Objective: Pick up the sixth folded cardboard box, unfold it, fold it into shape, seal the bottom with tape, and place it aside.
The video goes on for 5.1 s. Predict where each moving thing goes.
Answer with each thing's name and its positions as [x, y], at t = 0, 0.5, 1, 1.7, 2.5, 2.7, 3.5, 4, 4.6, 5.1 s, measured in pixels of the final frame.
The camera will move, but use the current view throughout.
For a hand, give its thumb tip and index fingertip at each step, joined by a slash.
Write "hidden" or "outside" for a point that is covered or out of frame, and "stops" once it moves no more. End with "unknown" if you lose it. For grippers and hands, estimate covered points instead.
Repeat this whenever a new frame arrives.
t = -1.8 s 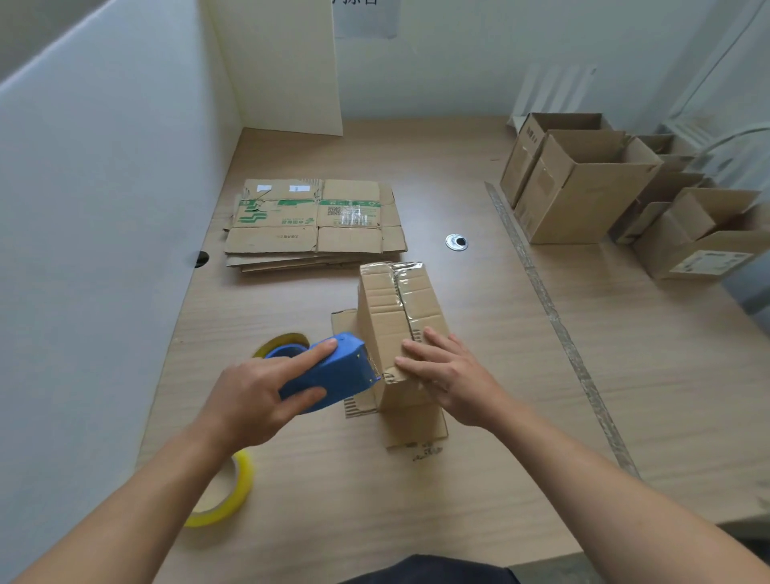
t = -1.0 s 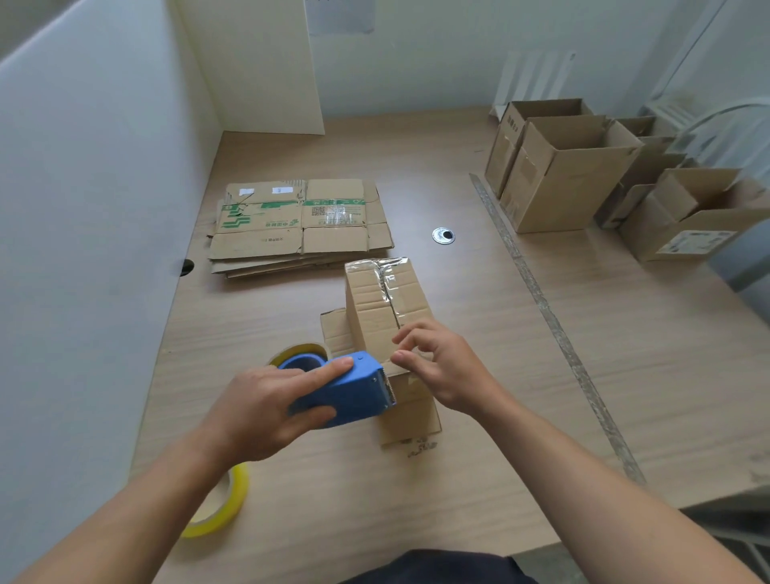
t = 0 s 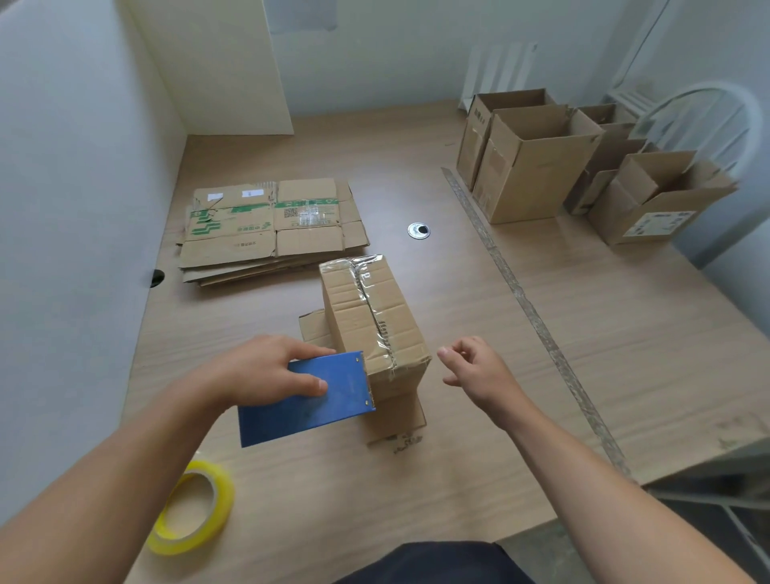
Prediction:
blue tape dispenser: [306, 397] [309, 397] [308, 397] [306, 395] [263, 407] [263, 403] [300, 385] [264, 401] stops
left hand: [327, 383]/[343, 355] [328, 379]/[344, 362] [327, 379]/[344, 360] [322, 381]/[344, 355] [281, 399]/[294, 360] [281, 395]/[297, 360] [312, 365]/[316, 335] [284, 392]/[270, 353] [357, 393]/[363, 365] [343, 377]/[371, 360]
right hand: [440, 348]/[449, 364] [429, 350]/[433, 370] [423, 357]/[425, 373] [396, 368]/[381, 333] [397, 366]/[381, 339] [397, 367]/[381, 339] [390, 364]/[377, 338] [383, 375]/[374, 341] [394, 386]/[382, 366] [408, 386]/[392, 363]

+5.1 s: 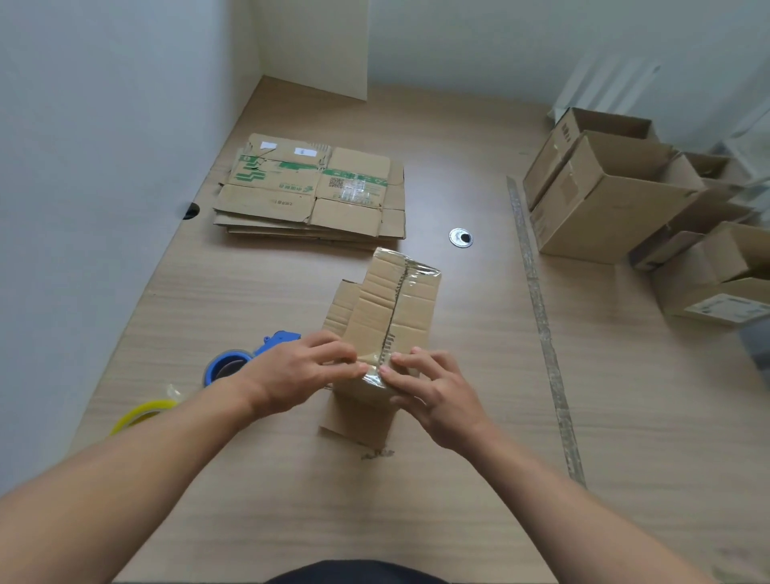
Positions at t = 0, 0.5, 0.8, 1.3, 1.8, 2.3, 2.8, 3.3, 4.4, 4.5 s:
plain brown cardboard box: [387, 328] [404, 337] [403, 340] [403, 355] [405, 356] [405, 360] [421, 354] [421, 330] [439, 315] [442, 328]
left hand: [331, 371]/[364, 364] [330, 357]/[347, 334] [366, 354]/[330, 326] [343, 345]/[319, 326] [398, 354]/[329, 338] [340, 353]/[333, 338] [366, 368]/[345, 338] [364, 355]/[341, 333] [364, 349]/[360, 311] [363, 363]/[351, 308]
right hand: [394, 401]/[385, 373] [429, 327]/[426, 303] [448, 294]/[445, 297] [465, 314]/[458, 332] [412, 341]/[464, 332] [462, 328]/[478, 352] [489, 322]/[494, 298] [490, 321]/[498, 298] [513, 314]/[504, 315] [513, 314]/[506, 307]

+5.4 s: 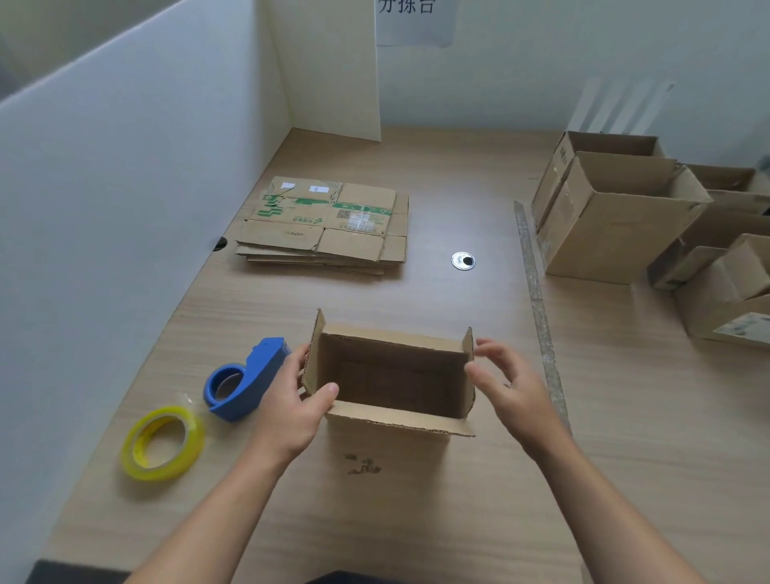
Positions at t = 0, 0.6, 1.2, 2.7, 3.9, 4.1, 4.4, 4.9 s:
plain brown cardboard box: [392, 382] [399, 375] [406, 381] [417, 378] [478, 362] [524, 367] [612, 350] [631, 294]
left hand: [336, 381]/[325, 342] [359, 431]/[335, 355] [361, 402]/[346, 354] [371, 378]/[349, 311] [401, 332]/[412, 322] [448, 327]/[465, 303] [513, 318]/[513, 281] [572, 292]/[568, 266]
right hand: [466, 362]/[472, 349] [452, 306]/[452, 322] [467, 320]/[463, 345] [517, 410]/[508, 370] [494, 430]/[575, 376] [552, 420]/[627, 397] [656, 393]/[745, 377] [692, 317]/[755, 291]

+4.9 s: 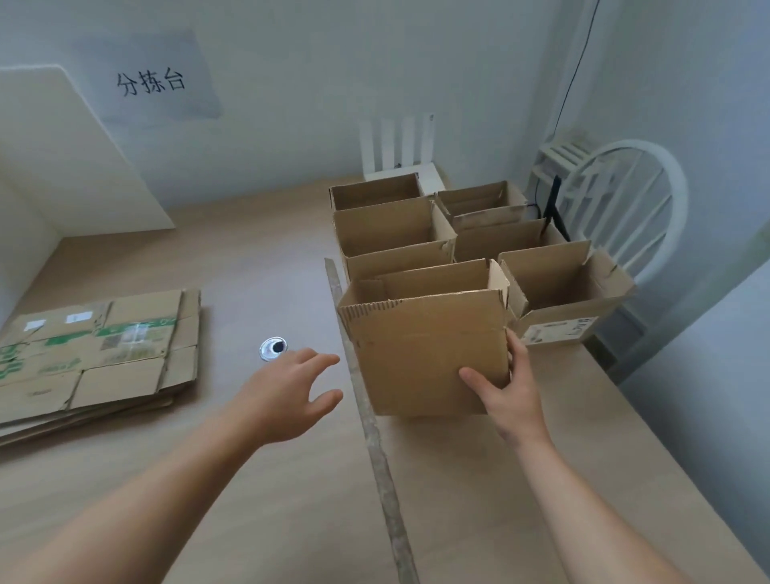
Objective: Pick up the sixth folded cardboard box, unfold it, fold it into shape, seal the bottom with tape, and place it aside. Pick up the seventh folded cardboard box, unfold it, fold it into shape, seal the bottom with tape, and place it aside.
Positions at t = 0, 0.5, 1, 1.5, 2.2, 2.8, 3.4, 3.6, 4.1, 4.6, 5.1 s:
plain brown cardboard box: [430, 340] [429, 336] [433, 325] [443, 323] stops
green-printed cardboard box: [90, 355] [90, 355] [90, 355] [90, 355] [90, 355] [90, 355] [111, 359] [124, 357] [142, 387] [162, 452] [174, 533]
left hand: [338, 384]/[337, 349] [363, 377]/[361, 350] [383, 374]/[369, 347] [372, 389]/[360, 357] [15, 565]/[20, 517] outside outside [9, 379]/outside [8, 397]/outside outside outside
right hand: [460, 370]/[501, 326] [458, 364]/[485, 322] [464, 348]/[486, 324] [483, 363]/[502, 354] [122, 501]/[157, 469] [41, 467]/[76, 448] [122, 345]/[151, 335] [127, 342]/[155, 335] [146, 345]/[202, 336] [226, 415]/[215, 405] [226, 507]/[250, 458]

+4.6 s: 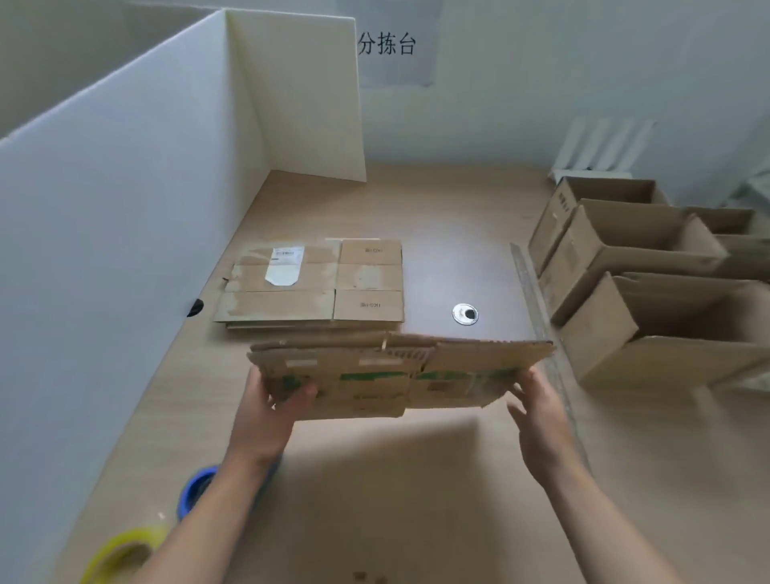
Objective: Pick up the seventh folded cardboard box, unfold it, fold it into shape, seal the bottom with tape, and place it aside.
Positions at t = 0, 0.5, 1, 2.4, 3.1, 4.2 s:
green-printed cardboard box: [397, 376] [418, 451] [435, 470] [451, 471] [398, 481] [376, 541]
left hand: [316, 389]/[296, 368] [386, 523]/[363, 467] [412, 575]/[402, 506] [400, 472]/[391, 438] [349, 499]/[330, 456] [327, 564]/[310, 521]
right hand: [516, 363]/[500, 351] [528, 442]/[530, 407] [491, 457]/[517, 397] [514, 433]/[518, 391] [460, 449]/[458, 409] [428, 507]/[425, 463]

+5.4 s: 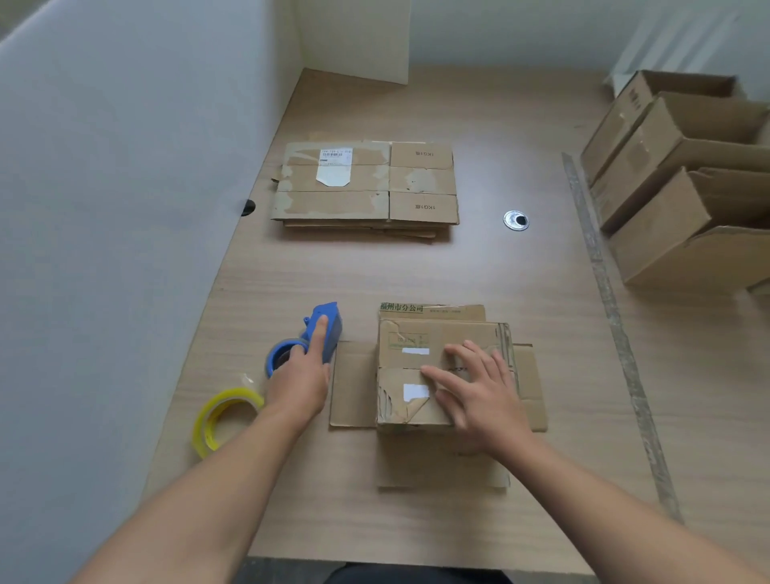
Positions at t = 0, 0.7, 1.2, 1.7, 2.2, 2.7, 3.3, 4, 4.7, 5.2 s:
blue tape dispenser: [306, 344] [335, 324] [403, 356] [414, 358] [421, 366] stops
left hand: [323, 360]/[314, 313] [336, 344]/[344, 296] [382, 387]/[417, 365] [386, 388]/[422, 372] [396, 369]/[438, 338] [411, 357]/[443, 332] [417, 359]/[446, 334] [421, 357]/[445, 332] [423, 358]/[444, 332] [409, 359]/[444, 337]
right hand: [437, 390]/[423, 368] [440, 368]/[446, 325] [446, 370]/[446, 335] [446, 367]/[442, 366] [484, 354]/[484, 366] [522, 354]/[526, 360] [576, 396]/[579, 399] [521, 392]/[521, 404] [521, 385]/[539, 381] [493, 366]/[495, 339]

